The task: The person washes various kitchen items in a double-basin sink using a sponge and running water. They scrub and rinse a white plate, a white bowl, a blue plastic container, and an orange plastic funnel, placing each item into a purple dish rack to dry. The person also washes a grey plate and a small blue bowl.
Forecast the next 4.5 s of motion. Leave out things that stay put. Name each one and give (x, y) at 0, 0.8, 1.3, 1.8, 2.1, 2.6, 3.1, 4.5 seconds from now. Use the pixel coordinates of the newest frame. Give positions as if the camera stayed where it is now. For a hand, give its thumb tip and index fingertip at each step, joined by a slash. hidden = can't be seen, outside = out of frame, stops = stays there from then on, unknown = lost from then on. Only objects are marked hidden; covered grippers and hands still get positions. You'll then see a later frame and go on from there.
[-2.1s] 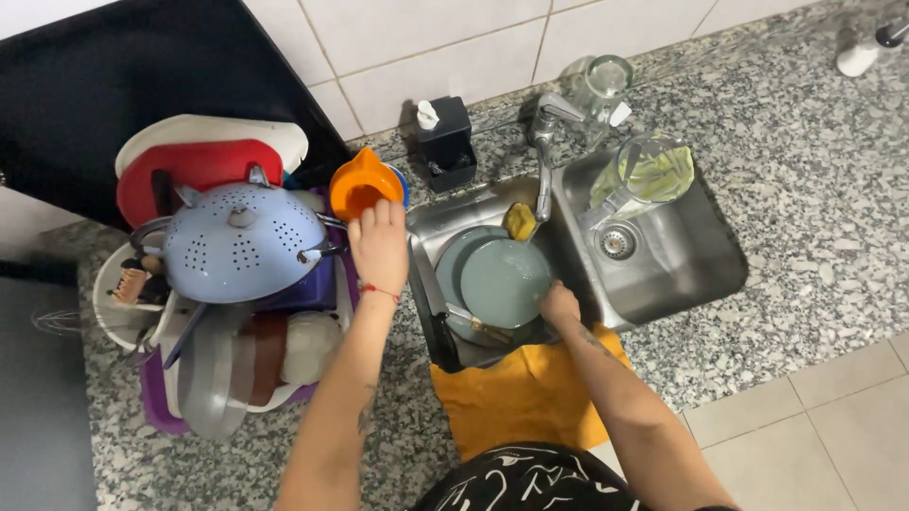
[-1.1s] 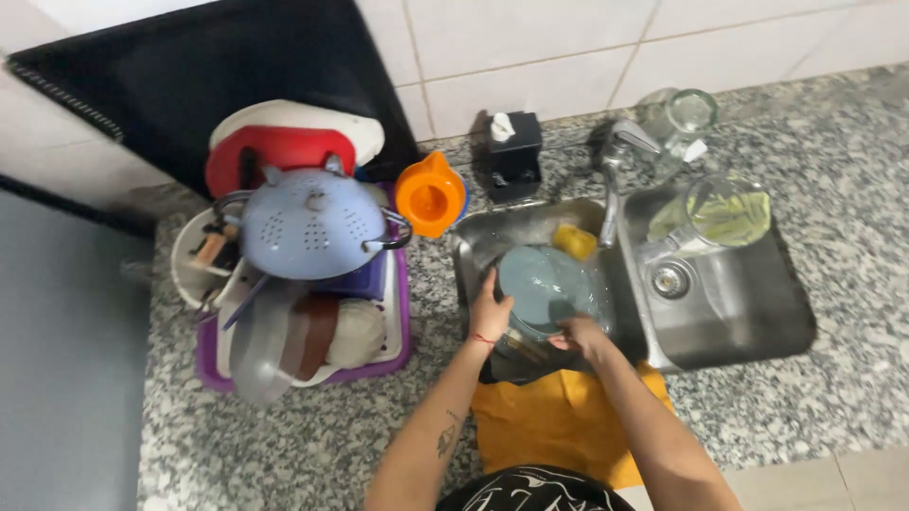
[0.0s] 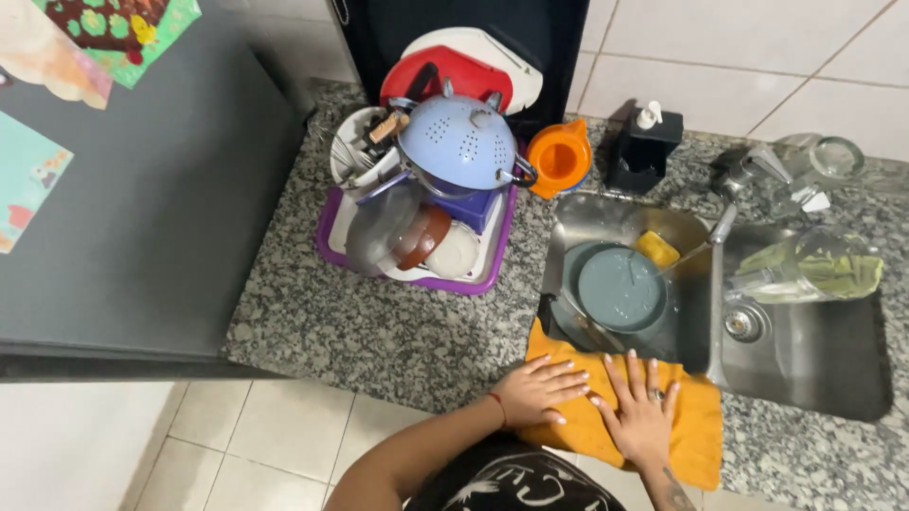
brown clay bowl: (423, 237) (423, 237) (423, 237) (401, 226) (375, 273) (427, 324) (341, 273) (341, 273)
white ceramic bowl: (453, 251) (453, 251) (453, 251) (453, 251) (453, 251) (453, 251) (449, 239) (469, 269)
clear glass plate: (381, 231) (381, 231) (390, 210) stops
left hand: (567, 417)/(587, 383) (361, 285)/(352, 238) (349, 240)/(355, 196) (348, 235)/(358, 188) (344, 227)/(356, 181) (341, 225)/(354, 181) (338, 223)/(351, 178) (338, 226)/(356, 183)
right hand: (594, 397)/(610, 356) (459, 305)/(477, 285) (388, 274)/(405, 266) (381, 235)/(394, 227) (391, 303)/(400, 284) (436, 382)/(435, 367) (397, 260)/(408, 221) (459, 322)/(466, 301)

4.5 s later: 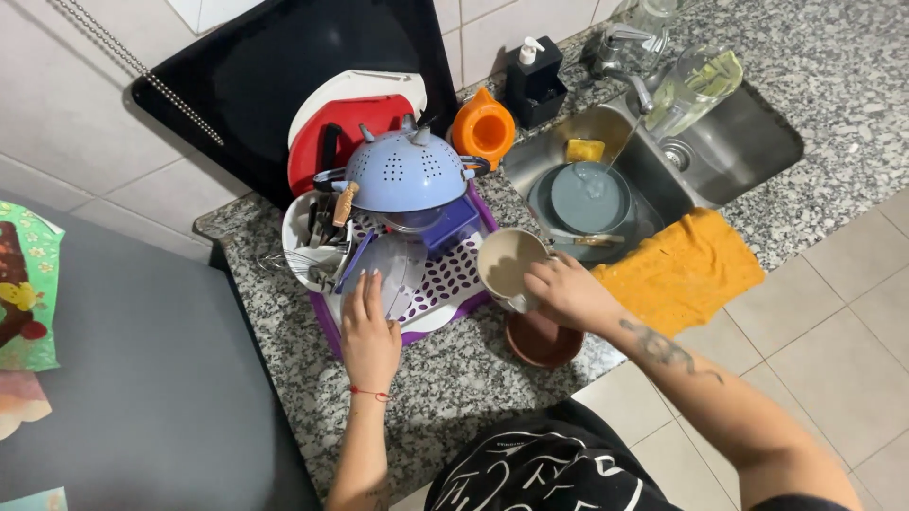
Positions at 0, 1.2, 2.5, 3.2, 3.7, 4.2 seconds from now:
white ceramic bowl: (511, 265) (546, 324) stops
clear glass plate: (388, 275) (389, 275) (398, 306) (489, 320) (421, 309) (391, 296)
blue square lid: (355, 260) (355, 260) hidden (408, 280) (317, 343) (350, 341)
left hand: (384, 322)/(376, 272) (384, 320)/(377, 273) (324, 321)/(332, 302) (419, 303)/(382, 260) (307, 372)/(293, 353) (329, 365)/(321, 349)
right hand: (538, 313)/(532, 291) (549, 303)/(545, 277) (436, 305)/(428, 282) (535, 334)/(520, 291) (451, 323)/(458, 291) (422, 300)/(432, 266)

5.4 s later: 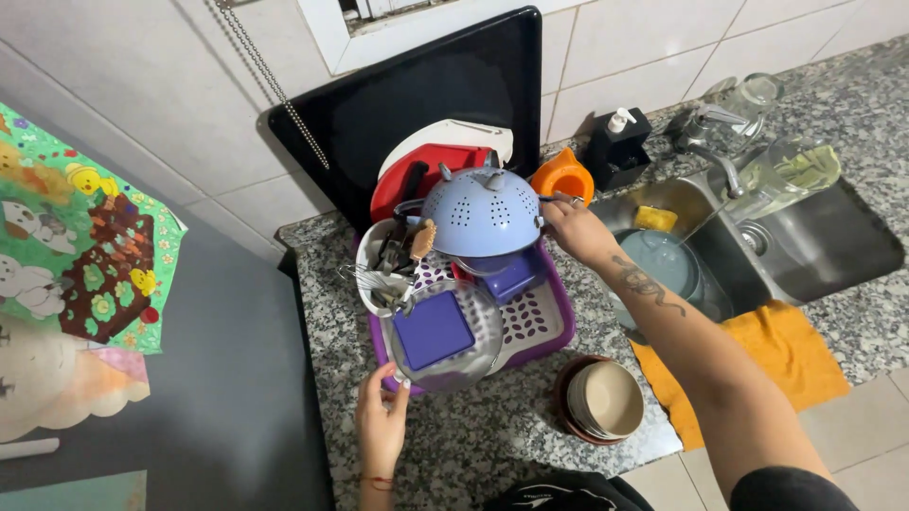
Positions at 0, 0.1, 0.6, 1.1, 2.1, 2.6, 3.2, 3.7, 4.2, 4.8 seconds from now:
brown clay bowl: (567, 397) (567, 397) (567, 397) (567, 397) (567, 397) (567, 397) (567, 397) (567, 397) (564, 400) (691, 403)
white ceramic bowl: (605, 399) (605, 399) (605, 399) (605, 399) (605, 399) (605, 399) (605, 399) (605, 399) (607, 396) (696, 364)
light blue colander: (481, 213) (483, 205) (679, 102) outside outside outside stops
clear plastic bowl: (483, 263) (483, 263) (483, 263) (483, 263) (483, 263) (504, 229) outside outside stops
left hand: (405, 382)/(397, 364) (411, 380)/(402, 360) (468, 378)/(463, 357) (545, 348)/(544, 330) (572, 330)/(547, 318) (495, 258)/(497, 254) (732, 315)/(733, 271) (597, 366)/(575, 343) (589, 397)/(559, 376) (696, 351)/(691, 317)
right hand: (543, 227)/(547, 215) (551, 217)/(554, 207) (742, 213)/(768, 191) outside outside (708, 285)/(712, 274) outside outside (625, 390)/(614, 358) (751, 339)/(717, 336)

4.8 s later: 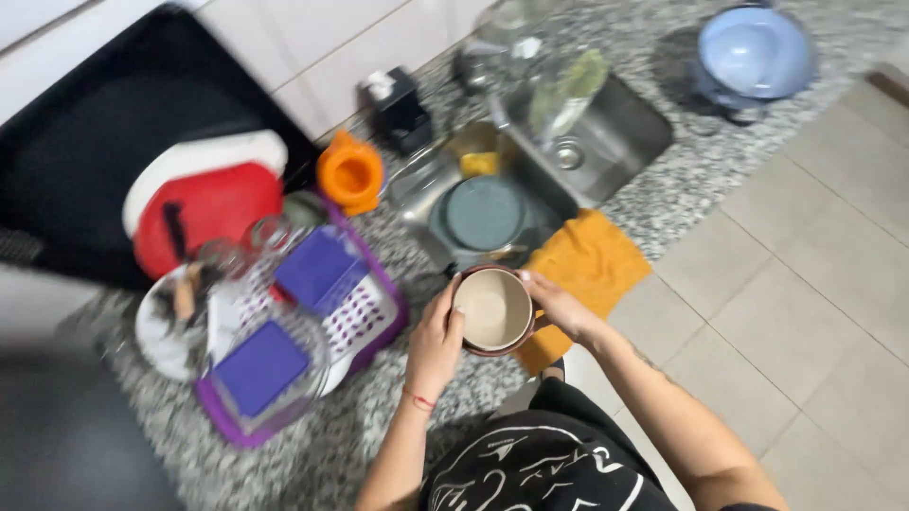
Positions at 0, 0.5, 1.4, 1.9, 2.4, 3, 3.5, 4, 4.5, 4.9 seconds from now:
brown clay bowl: (506, 341) (729, 146) (719, 99) (760, 82) stops
white ceramic bowl: (491, 308) (755, 101) (715, 61) (737, 50) stops
blue square plastic container: (321, 270) (321, 270) (321, 270) (321, 270) (321, 270) (314, 248) (470, 223) (365, 295) (370, 289) (386, 290)
left hand: (462, 306)/(461, 271) (695, 149)/(682, 134) (680, 143)/(676, 149) (583, 228)/(576, 230) (387, 341)/(379, 326) (289, 307)/(272, 286) (297, 391)/(300, 378) (320, 370)/(303, 344) (337, 338)/(316, 308) (340, 343)/(319, 305)
right hand: (527, 268)/(513, 271) (817, 87)/(792, 93) (783, 25)/(778, 30) (721, 20)/(716, 25) (405, 278)/(397, 264) (332, 251)/(348, 236) (460, 276)/(438, 262) (398, 349)/(396, 350) (421, 332)/(416, 336) (426, 320)/(419, 297)

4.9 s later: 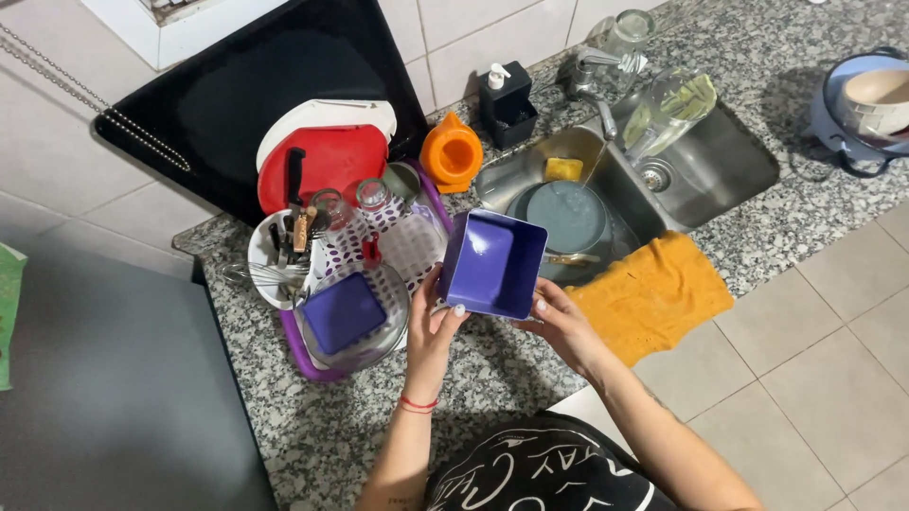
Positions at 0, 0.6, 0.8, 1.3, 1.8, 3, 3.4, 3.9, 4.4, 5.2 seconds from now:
clear glass plate: (351, 318) (351, 318) (351, 318) (351, 318) (358, 315) (349, 308) (367, 306) (375, 339) (382, 398) (336, 450)
blue square plastic container: (494, 264) (476, 268) (475, 264) (568, 237) (417, 266) (522, 257) (529, 348) (510, 345) stops
left hand: (462, 300)/(439, 263) (456, 300)/(428, 281) (455, 303)/(427, 280) (363, 362)/(358, 351) (330, 342)/(309, 335) (368, 325)/(358, 315) (393, 326)/(381, 318) (406, 373)/(395, 362) (349, 420)/(350, 405) (298, 473)/(276, 481)
right hand: (532, 299)/(520, 279) (519, 292)/(500, 289) (522, 285)/(507, 283) (580, 276)/(600, 231) (462, 262)/(464, 258) (565, 259)/(561, 262) (542, 329)/(542, 301) (419, 349)/(410, 349) (426, 404)/(424, 418) (405, 413)/(380, 428)

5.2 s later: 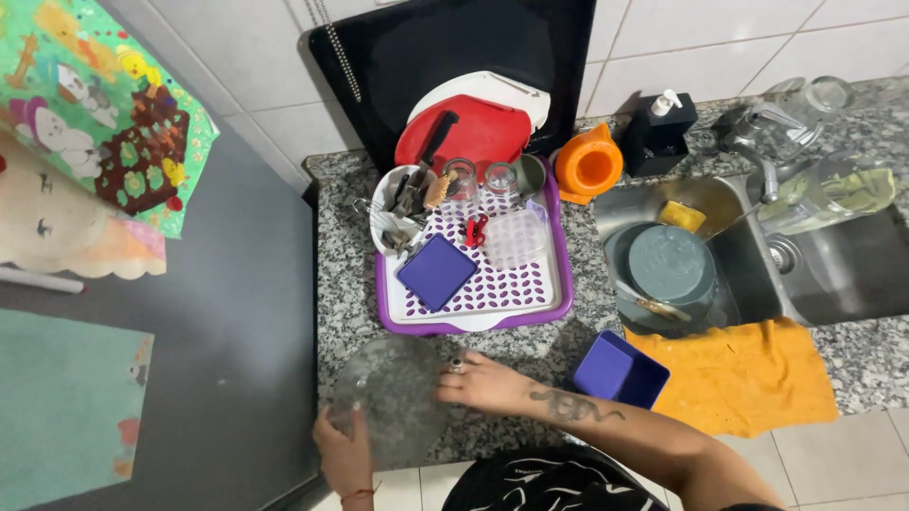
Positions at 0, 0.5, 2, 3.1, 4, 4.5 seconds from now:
blue square lid: (436, 273) (436, 273) (436, 273) (470, 262) (465, 159) (465, 159)
blue square plastic container: (621, 373) (621, 373) (578, 326) (522, 225) stops
left hand: (354, 408)/(330, 407) (472, 291)/(463, 269) (563, 348)/(556, 286) (474, 288)/(464, 269) (488, 322)/(491, 306) (555, 350)/(564, 337)
right hand: (469, 394)/(444, 398) (540, 278)/(537, 244) (604, 308)/(585, 305) (500, 288)/(499, 263) (529, 155)/(539, 135) (708, 378)/(707, 369)

